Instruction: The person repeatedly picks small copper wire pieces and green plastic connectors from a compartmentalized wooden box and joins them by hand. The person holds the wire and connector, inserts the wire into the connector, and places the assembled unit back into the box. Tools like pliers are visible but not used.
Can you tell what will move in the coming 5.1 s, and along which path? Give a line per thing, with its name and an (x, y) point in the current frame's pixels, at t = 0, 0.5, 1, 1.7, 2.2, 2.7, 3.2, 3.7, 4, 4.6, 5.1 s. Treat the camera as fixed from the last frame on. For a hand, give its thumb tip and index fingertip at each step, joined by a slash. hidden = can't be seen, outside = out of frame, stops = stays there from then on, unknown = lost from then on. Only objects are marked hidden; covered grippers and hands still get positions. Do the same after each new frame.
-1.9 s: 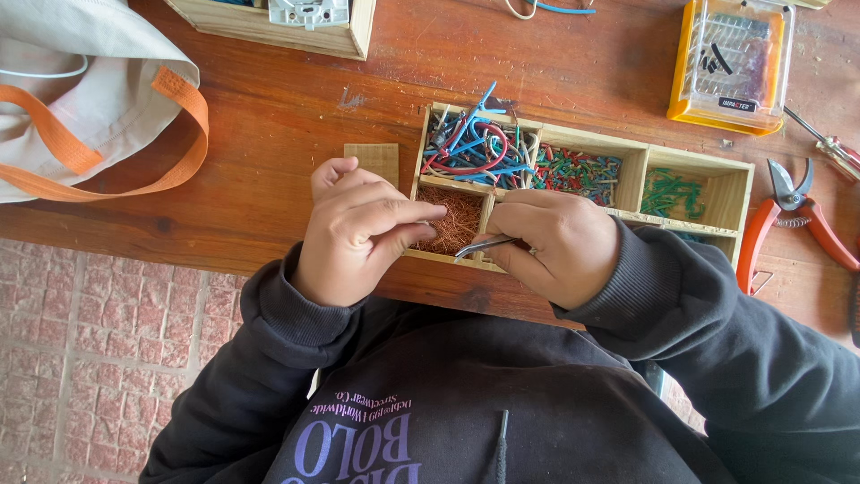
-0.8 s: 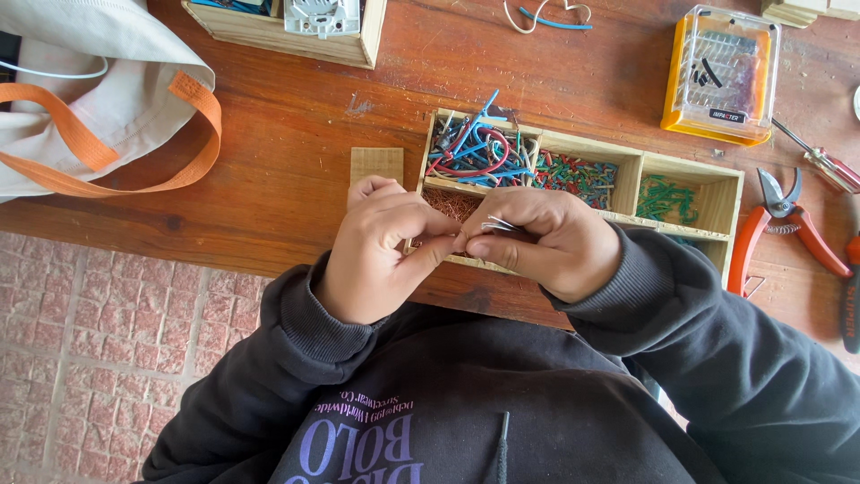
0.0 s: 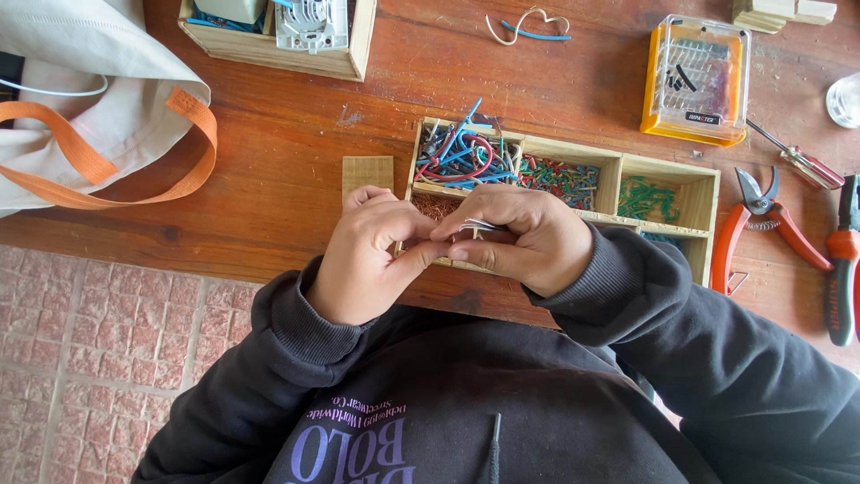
metal tweezers: (489, 227) (486, 219) (469, 220) (470, 245) (474, 242) (470, 243) (463, 234) (460, 235) (456, 246) (471, 221) (468, 232)
short beige insulated wire piece: (447, 242) (441, 233) (429, 223) (434, 229) (439, 226) (443, 225) (433, 224) (426, 222) (435, 228) (421, 222) (422, 221)
left hand: (456, 245)/(447, 241) (451, 240)/(448, 229) (433, 226)/(432, 215) (448, 237)/(446, 188) (436, 227)/(431, 222) (440, 226)/(434, 218) (430, 222)/(424, 221) (425, 220)/(421, 217) (433, 228)/(432, 225) (420, 223)/(422, 202) (418, 223)/(410, 200)
right hand: (442, 246)/(436, 229) (447, 226)/(448, 229) (448, 218)/(441, 197) (448, 225)/(450, 223) (451, 220)/(451, 222) (448, 225)/(449, 221) (455, 223)/(461, 223) (447, 226)/(444, 214) (442, 226)/(442, 222) (451, 209)/(441, 212) (482, 237)/(469, 222)

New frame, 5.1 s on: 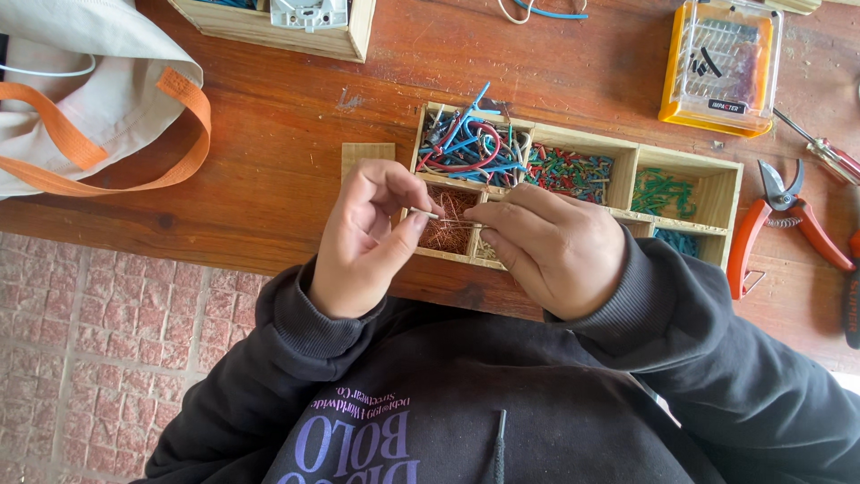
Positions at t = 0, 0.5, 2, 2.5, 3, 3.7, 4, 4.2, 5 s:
metal tweezers: (473, 225) (473, 217) (466, 219) (484, 209) (483, 223) (510, 214) (490, 211) (483, 211) (459, 221)
short beige insulated wire piece: (425, 212) (426, 213) (457, 220) (457, 214) (467, 220) (453, 221) (455, 222) (453, 221) (432, 214)
left hand: (420, 215)/(413, 190) (432, 217)/(422, 194) (444, 209)/(456, 216) (452, 205)/(451, 189) (460, 210)/(457, 198) (451, 212)/(455, 213) (449, 211)/(454, 213) (445, 211)/(449, 212) (427, 209)/(426, 193)
right hand: (488, 231)/(474, 214) (492, 226)/(480, 212) (507, 228)/(471, 213) (528, 220)/(493, 204) (516, 228)/(490, 213) (485, 232)/(487, 195) (466, 225)/(470, 215) (472, 221)/(476, 218) (470, 223)/(453, 211)

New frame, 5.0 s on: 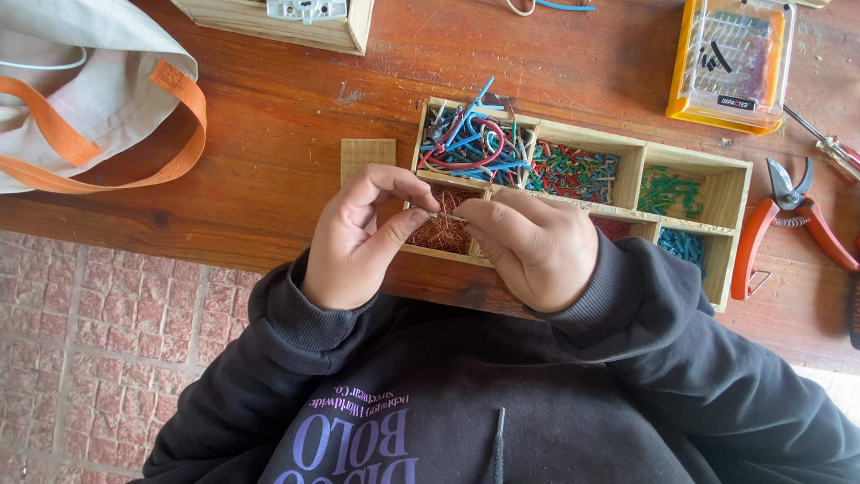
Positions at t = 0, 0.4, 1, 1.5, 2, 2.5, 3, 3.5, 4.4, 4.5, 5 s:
metal tweezers: (462, 221) (457, 220) (464, 224) (462, 223) (482, 224) (482, 226) (482, 228) (467, 220) (461, 219) stops
short beige insulated wire piece: (435, 214) (440, 216) (446, 221) (453, 223) (468, 223) (455, 216) (443, 210) (448, 214) (447, 212) (446, 211) (440, 206)
left hand: (430, 209)/(429, 192) (433, 211)/(432, 189) (444, 213)/(443, 198) (454, 217)/(450, 209) (460, 206)/(461, 216) (438, 182)/(438, 199) (444, 207)/(439, 207) (446, 208)/(443, 211) (444, 206)/(442, 201) stops
right hand: (474, 223)/(457, 210) (476, 228)/(462, 220) (482, 227)/(465, 221) (487, 235)/(469, 224) (501, 230)/(484, 216) (511, 228)/(489, 209) (480, 232)/(475, 218) (476, 227)/(468, 217) (469, 223)/(461, 216) (473, 223)/(463, 218) (461, 224)/(456, 213)

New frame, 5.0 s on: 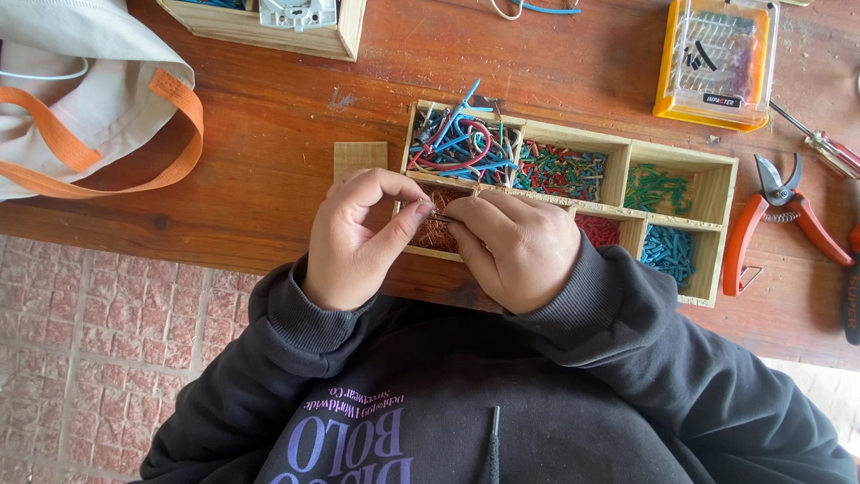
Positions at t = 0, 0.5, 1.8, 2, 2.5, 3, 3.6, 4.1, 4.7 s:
metal tweezers: (447, 219) (444, 219) (610, 207) (640, 201) (616, 158) (549, 160) (575, 159) (511, 205) (468, 217)
short dark insulated wire piece: hidden hidden hidden hidden hidden hidden (434, 105) (456, 211) (452, 213)
left hand: (431, 201)/(429, 200) (426, 200)/(424, 201) (496, 231)/(505, 227) (472, 222)/(486, 208) (451, 132)/(453, 136) (412, 89)/(433, 99) (422, 96)/(440, 101) (458, 213)/(454, 208) (443, 194)/(448, 205)
right hand: (452, 223)/(447, 213) (460, 225)/(450, 223) (589, 211)/(588, 181) (642, 212)/(641, 187) (625, 159)/(617, 154) (566, 152)/(567, 162) (592, 147)/(589, 156) (504, 208)/(504, 199) (520, 221)/(481, 210)

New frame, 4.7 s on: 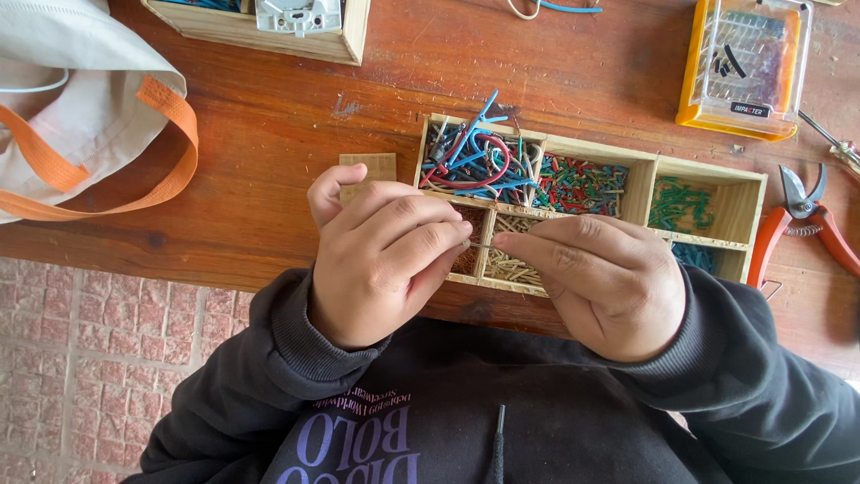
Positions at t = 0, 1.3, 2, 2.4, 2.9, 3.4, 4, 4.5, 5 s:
right hand: (542, 250)/(501, 240) (533, 274)/(490, 246) (532, 240)/(501, 216) (540, 256)/(494, 239) (533, 261)/(486, 246) (506, 252)/(474, 241) (542, 255)/(495, 243) (536, 254)/(488, 247) (513, 272)/(477, 242)

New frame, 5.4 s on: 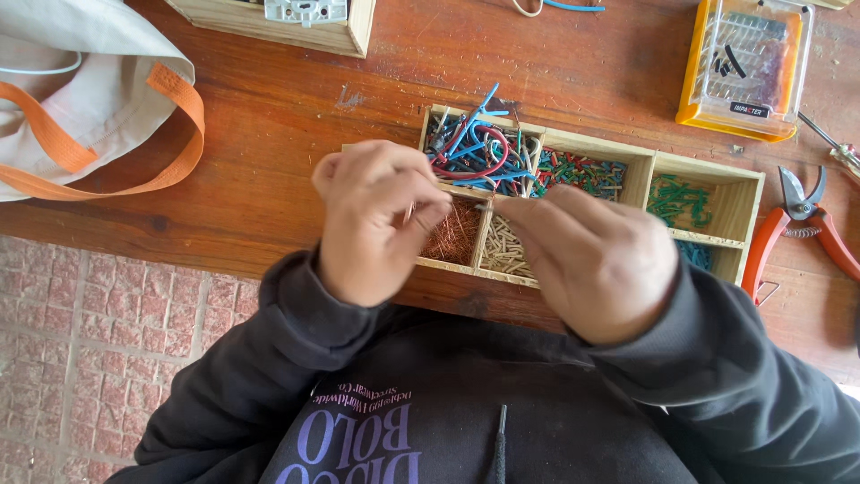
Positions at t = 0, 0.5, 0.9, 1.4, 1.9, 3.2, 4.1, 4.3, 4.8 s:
metal tweezers: (486, 206) (470, 227) (467, 224) (467, 231) (474, 227) (468, 230) stops
short dark insulated wire piece: (450, 204) (449, 216) (453, 217) (445, 207) (452, 214) stops
left hand: (453, 196)/(446, 209) (443, 207)/(460, 206) (447, 208)/(461, 207) (428, 199)/(445, 199) (437, 205)/(455, 201) (437, 211)/(441, 214) stops
right hand: (514, 220)/(498, 208) (483, 235)/(461, 215) (487, 229)/(468, 217) (485, 237)/(474, 227) (482, 235)/(469, 218) (477, 235)/(466, 221) stops

